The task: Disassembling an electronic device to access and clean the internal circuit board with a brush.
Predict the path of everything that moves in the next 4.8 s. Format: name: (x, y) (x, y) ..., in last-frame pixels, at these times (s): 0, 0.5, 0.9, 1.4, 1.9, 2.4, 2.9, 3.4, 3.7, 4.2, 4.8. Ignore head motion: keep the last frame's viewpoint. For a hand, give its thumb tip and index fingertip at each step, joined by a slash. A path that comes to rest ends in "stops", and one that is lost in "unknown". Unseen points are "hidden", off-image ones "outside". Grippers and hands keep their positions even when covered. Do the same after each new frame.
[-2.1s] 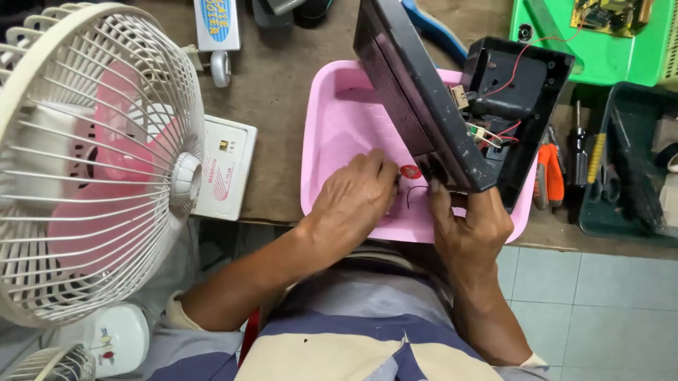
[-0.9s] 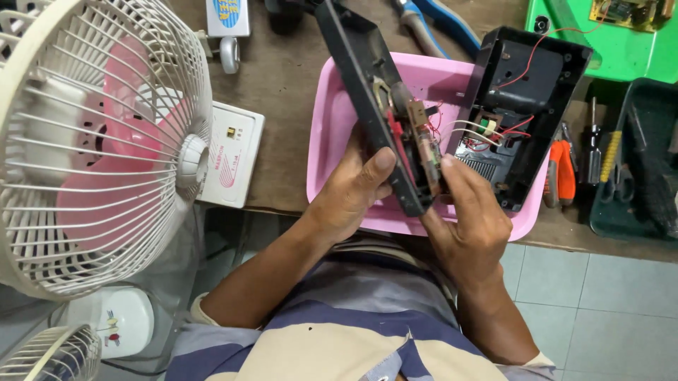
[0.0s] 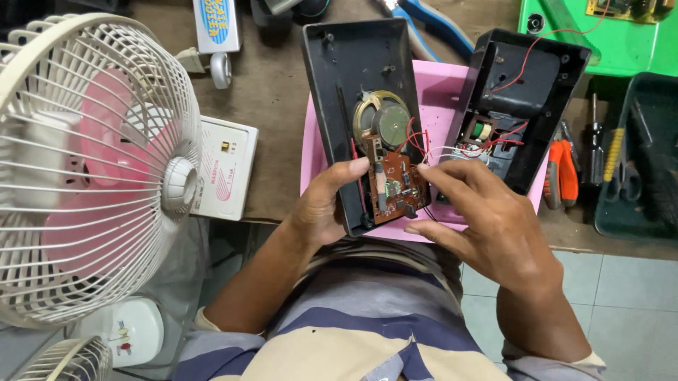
black casing half with speaker: (362, 119) (367, 122) (365, 120) (372, 124) (378, 121) (385, 125) (396, 137) (391, 162) (401, 176) (453, 191) (524, 197)
brown circuit board: (395, 182) (397, 186) (404, 183) (451, 169) (489, 164) (444, 174) (435, 173) (477, 87) (492, 70) (509, 63) (536, 147)
left hand: (367, 162)/(402, 157) (377, 167)/(406, 158) (380, 174)/(403, 161) (369, 156)/(395, 139) (365, 149)/(395, 146) (383, 154)/(408, 136) (399, 173)/(417, 143) (402, 196)/(410, 154) (420, 223)/(420, 177) (483, 259)/(474, 198) (544, 292)/(537, 210)
right hand: (411, 226)/(422, 167) (399, 223)/(412, 162) (407, 215)/(418, 160) (454, 221)/(452, 162) (484, 225)/(473, 164) (444, 225)/(454, 159) (437, 221)/(452, 157) (457, 136)/(499, 105) (473, 115)/(511, 99) (496, 106)/(524, 90) (612, 174)/(617, 56)

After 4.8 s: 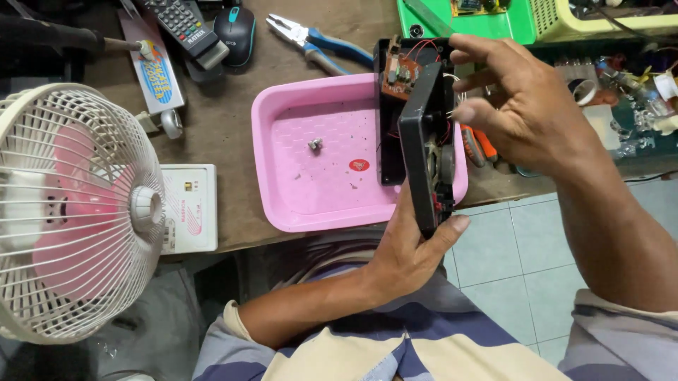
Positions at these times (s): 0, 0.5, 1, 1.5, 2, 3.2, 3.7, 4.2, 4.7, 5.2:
black casing half with speaker: (426, 150) (464, 171) (475, 184) (488, 179) (489, 183) (489, 177) (493, 179) (491, 177) (489, 172) (467, 179)
black-handled screwdriver: (482, 106) (482, 106) (482, 106) (489, 90) (484, 95) (548, 256) (572, 247) (551, 248) (520, 265) (562, 178)
left hand: (462, 216)/(442, 159) (493, 226)/(468, 158) (494, 221)/(461, 135) (512, 218)/(473, 132) (507, 226)/(479, 137) (499, 229)/(478, 137) (502, 232)/(481, 135) (506, 230)/(473, 130) (512, 227)/(471, 126) (487, 223)/(473, 142)
right hand: (460, 108)/(452, 36) (461, 163)/(460, 86) (474, 172)/(468, 100) (493, 109)/(503, 99) (496, 109)/(510, 115) (555, 264)/(553, 259) (579, 256)/(585, 249) (557, 260)/(569, 264) (522, 277)/(523, 259) (564, 186)/(572, 179)

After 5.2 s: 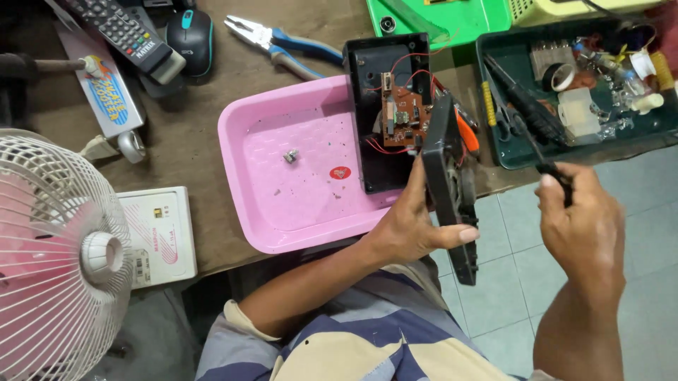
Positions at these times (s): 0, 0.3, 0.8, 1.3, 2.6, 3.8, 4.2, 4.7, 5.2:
black casing half with speaker: (450, 185) (382, 192) (322, 182) (304, 174) (290, 158) (290, 149) (295, 150) (293, 144) (276, 144)
brown circuit board: (404, 117) (404, 117) (404, 117) (404, 117) (369, 125) (381, 130) (383, 130) (366, 128) (366, 128)
black-handled screwdriver: (547, 169) (475, 82) (461, 72) (456, 74) stops
left hand: (473, 233)/(453, 144) (377, 204)/(393, 198) (298, 184)/(344, 161) (276, 170)/(325, 178) (262, 148)/(319, 147) (243, 132)/(290, 122) (244, 129)/(288, 129) (251, 127)/(302, 121) (247, 114)/(296, 124)
right hand: (548, 179)/(556, 170) (477, 90)/(493, 90) (462, 86)/(482, 87) (418, 134)/(434, 107) (397, 149)/(398, 113) (414, 161)/(427, 129) (405, 150)/(413, 131) (327, 183)/(320, 170) (436, 111)/(440, 107)

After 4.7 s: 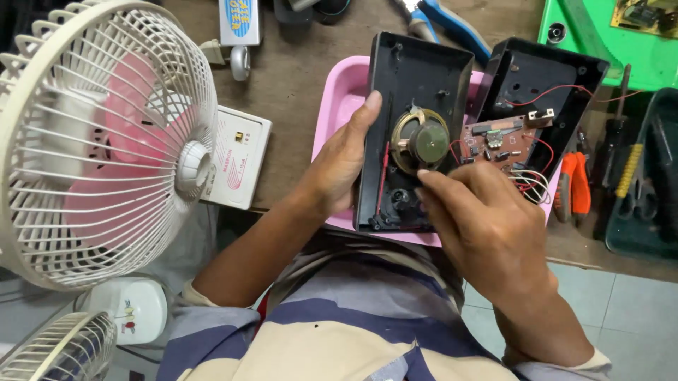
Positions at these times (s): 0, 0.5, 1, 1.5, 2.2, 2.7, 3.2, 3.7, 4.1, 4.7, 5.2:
black casing half with speaker: (413, 131) (416, 121) (428, 118) (436, 112) (401, 117) (395, 117) (399, 130) (403, 119) stops
brown circuit board: (500, 144) (500, 144) (500, 144) (494, 139) (486, 141) (480, 117) (459, 126) (446, 128) (441, 122) (453, 131) (410, 154)
left hand: (376, 95)/(425, 108) (384, 81)/(422, 109) (391, 57)/(430, 87) (402, 51)/(430, 66) (371, 94)/(402, 81) (357, 97)/(362, 62) (362, 108)/(356, 62) (447, 188)/(455, 83) (447, 174)/(448, 72) (468, 173)/(456, 76) (415, 193)/(399, 129)
right hand: (425, 186)/(425, 170) (578, 158)/(584, 154) (499, 209)/(567, 143) (510, 162)/(536, 135) (496, 159)/(519, 133) (487, 154)/(505, 127) (466, 164)/(478, 139) (441, 164)/(451, 143) (469, 157)/(473, 144) (462, 169)/(472, 150) (440, 193)/(441, 181)

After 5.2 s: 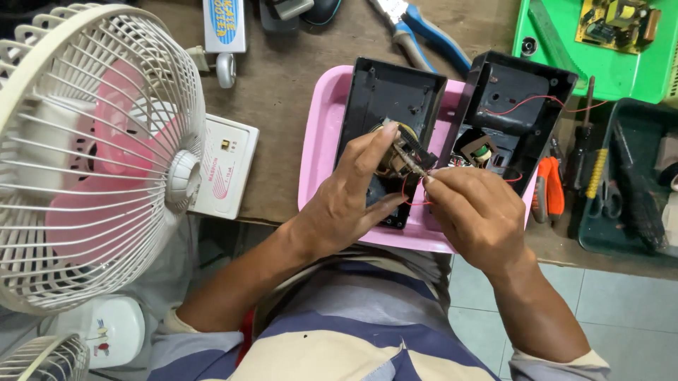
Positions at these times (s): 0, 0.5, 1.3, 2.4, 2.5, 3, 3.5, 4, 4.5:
brown circuit board: (403, 159) (399, 185) (405, 151) (380, 187) (382, 189) (380, 196) (378, 194) (373, 191) (368, 193)
left hand: (405, 197)/(390, 134) (370, 189)/(387, 155) (398, 161)/(406, 133) (368, 187)/(368, 172) (369, 189)/(369, 171) (367, 195)/(364, 178) (325, 176)/(320, 166) (337, 176)/(325, 146) (345, 188)/(352, 165)
right hand: (430, 196)/(431, 184) (429, 202)/(425, 194) (478, 161)/(475, 162) (386, 222)/(407, 198) (389, 222)/(414, 185) (392, 227)/(403, 185) (392, 223)/(401, 187) (386, 222)/(398, 183) (379, 220)/(396, 187)

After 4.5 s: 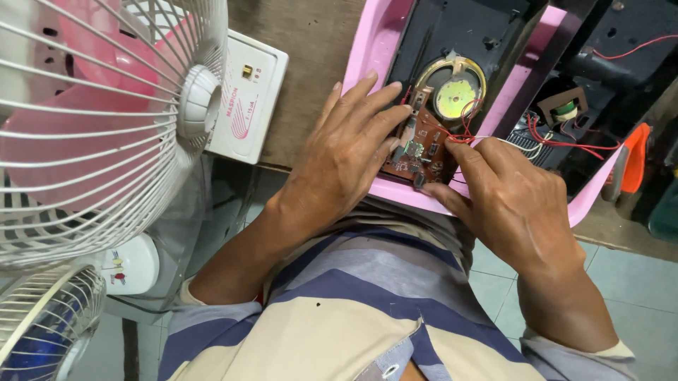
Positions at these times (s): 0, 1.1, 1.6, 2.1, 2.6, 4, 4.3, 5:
black casing half with speaker: (458, 74) (458, 74) (467, 58) (469, 62) (473, 64) (478, 69) (478, 72) (476, 61)
brown circuit board: (420, 148) (428, 145) (439, 146) (438, 145) (437, 149) (447, 148) (449, 147) (461, 139)
left hand: (394, 141)/(407, 111) (368, 113)/(372, 113) (397, 115)/(396, 81) (401, 105)/(400, 60) (432, 119)/(418, 71) (450, 142)/(420, 80) (451, 142)/(422, 80) (442, 97)/(441, 83)
right hand: (426, 182)/(453, 145) (437, 181)/(463, 139) (447, 186)/(471, 136) (445, 186)/(470, 139) (445, 184)/(472, 142) (466, 192)/(488, 148) (471, 192)/(493, 151) (474, 189)/(480, 144)

